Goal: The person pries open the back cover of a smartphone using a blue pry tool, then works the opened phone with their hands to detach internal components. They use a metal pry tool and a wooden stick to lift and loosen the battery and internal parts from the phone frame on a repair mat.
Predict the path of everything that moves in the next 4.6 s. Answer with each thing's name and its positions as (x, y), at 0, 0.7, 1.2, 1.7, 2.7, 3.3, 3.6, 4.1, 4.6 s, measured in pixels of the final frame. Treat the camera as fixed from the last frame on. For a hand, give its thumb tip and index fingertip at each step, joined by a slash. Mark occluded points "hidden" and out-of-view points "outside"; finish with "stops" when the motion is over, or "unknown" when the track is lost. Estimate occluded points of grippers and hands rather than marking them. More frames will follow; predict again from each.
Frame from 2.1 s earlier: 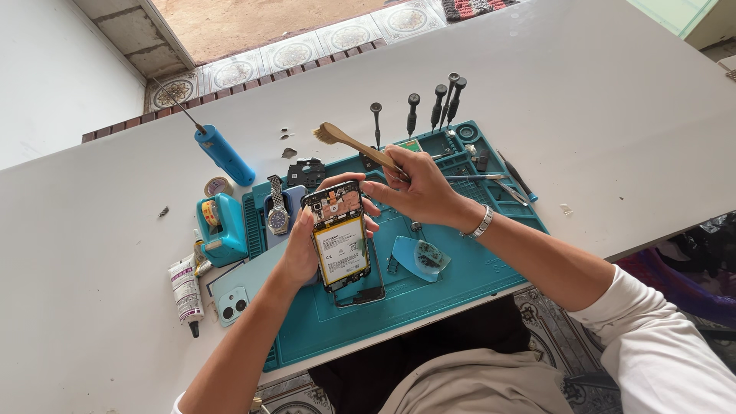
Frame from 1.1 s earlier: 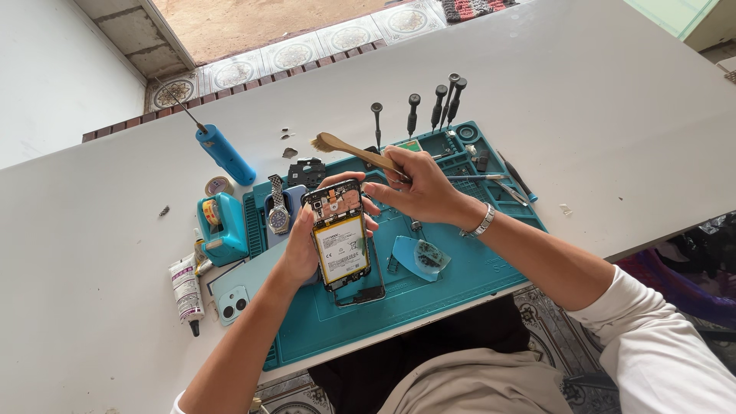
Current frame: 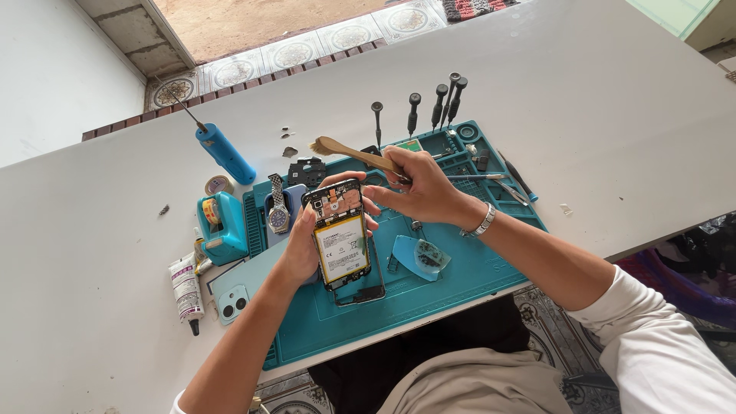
opened smartphone with exposed battery: (339, 235) (340, 234) (320, 220) (337, 234) (342, 236) (341, 236) (343, 238) stops
wooden toothbrush: (362, 156) (361, 157) (362, 156) (359, 164) (357, 166) (363, 166) (364, 168) (365, 174) (363, 176)
left hand: (308, 210)/(359, 178) (310, 209)/(359, 178) (265, 185)/(324, 163) (285, 189)/(352, 177) (301, 194)/(360, 183) (329, 191)/(327, 171) (350, 205)/(352, 198) (364, 210)/(361, 201) (354, 197)/(353, 191)

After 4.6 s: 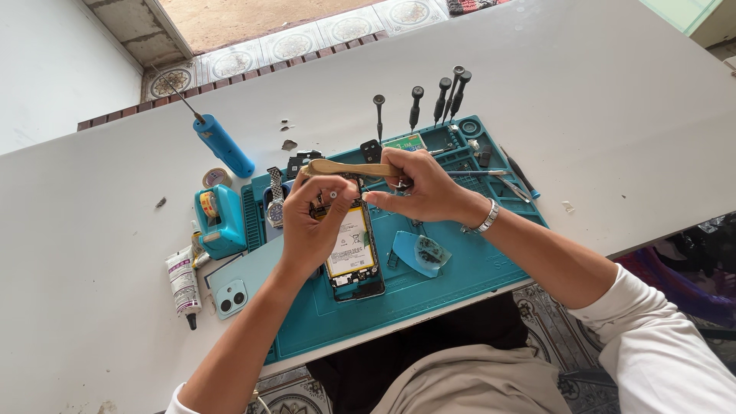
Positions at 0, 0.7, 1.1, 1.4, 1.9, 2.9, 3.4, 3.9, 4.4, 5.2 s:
opened smartphone with exposed battery: (345, 232) (285, 203) (293, 209) (289, 211) (299, 220) (290, 216) (263, 204) (317, 228) (336, 241) (327, 222)
wooden toothbrush: (362, 169) (372, 155) (363, 219) (376, 160) (405, 189) (423, 193) stops
metal tweezers: (476, 173) (476, 173) (476, 173) hidden hidden (462, 183) (460, 189) (457, 195) stops
left hand: (353, 191)/(351, 184) (250, 158)/(225, 153) (262, 161)/(251, 154) (261, 161)/(249, 158) (279, 167)/(267, 162) (258, 164)/(247, 159) (219, 158)/(225, 156) (301, 177)/(303, 167) (343, 199)/(340, 175) (321, 210)/(341, 173)
right hand: (368, 205)/(395, 186) (397, 143)/(420, 165) (377, 200)/(404, 203) (402, 149)/(428, 164) (429, 183)/(450, 174) (483, 178)/(490, 157) (391, 212)/(405, 208) (440, 197)/(446, 189) (455, 198)/(452, 188) (447, 173)/(443, 166)

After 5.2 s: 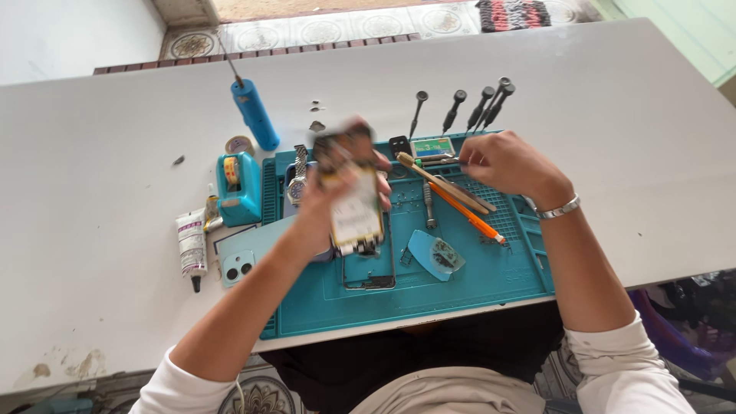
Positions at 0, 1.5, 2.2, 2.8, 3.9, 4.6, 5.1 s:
opened smartphone with exposed battery: (351, 191) (338, 184) (351, 197) stops
metal tweezers: (471, 195) (471, 195) (474, 198) (437, 216) (407, 249) (403, 248) (396, 259)
left hand: (349, 176)/(371, 146) (328, 160)/(349, 118) (354, 177)/(371, 137) (354, 173)/(371, 138) (364, 177)/(372, 136) stops
right hand: (467, 170)/(463, 163) (457, 182)/(462, 179) (448, 195)/(458, 189) (415, 203)/(408, 200) (399, 248)/(413, 259) (400, 262)/(398, 258) (394, 273)/(414, 262)

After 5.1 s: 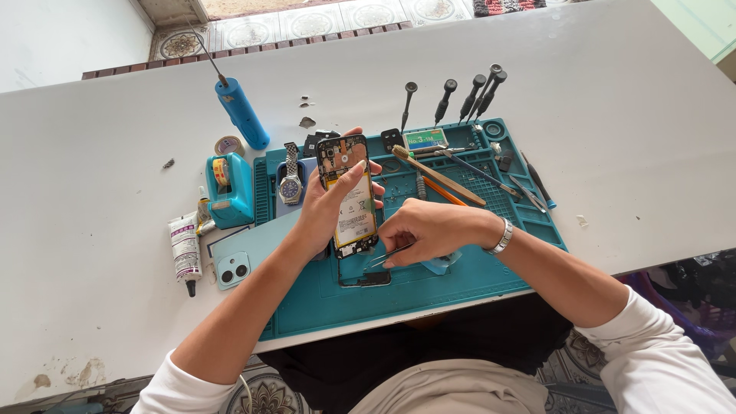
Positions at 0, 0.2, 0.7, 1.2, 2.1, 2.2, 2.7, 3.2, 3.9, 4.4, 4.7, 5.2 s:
right hand: (390, 268)/(409, 256) (390, 271)/(411, 257) (387, 269)/(412, 260) (387, 264)/(412, 256) (388, 269)/(407, 257) (387, 267)/(405, 255) (387, 262)/(390, 251) (384, 259)/(390, 254) (385, 260)/(392, 253) (381, 265)/(389, 256) (380, 268)/(388, 258) (378, 267)/(385, 260)

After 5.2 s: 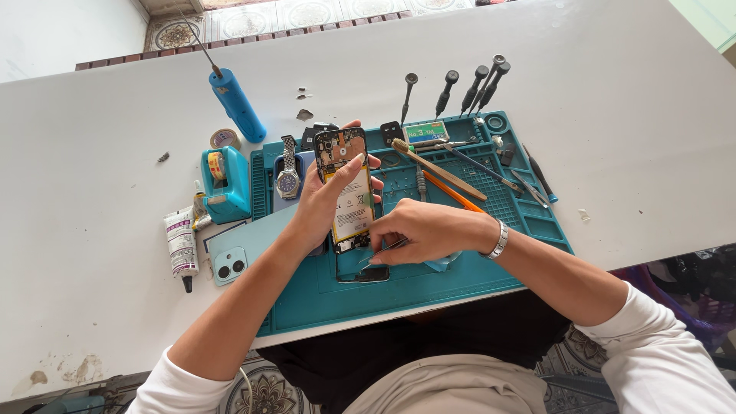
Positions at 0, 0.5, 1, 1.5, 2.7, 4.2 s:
right hand: (378, 263)/(385, 256) (383, 264)/(378, 259) (383, 256)/(374, 252) (377, 249)/(371, 246) (381, 260)/(377, 248) (379, 254)/(378, 245)

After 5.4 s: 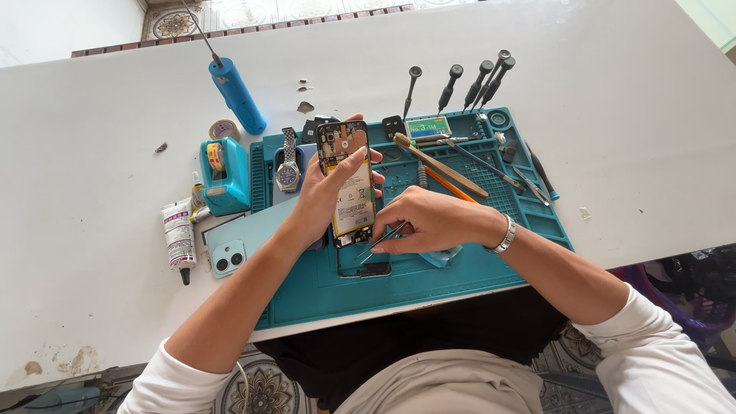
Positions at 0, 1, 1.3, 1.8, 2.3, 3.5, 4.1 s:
right hand: (380, 253)/(381, 245) (381, 253)/(383, 244) (380, 249)/(387, 240) (381, 242)/(388, 235) (380, 239)/(396, 232) (380, 246)/(393, 236) (382, 248)/(398, 238)

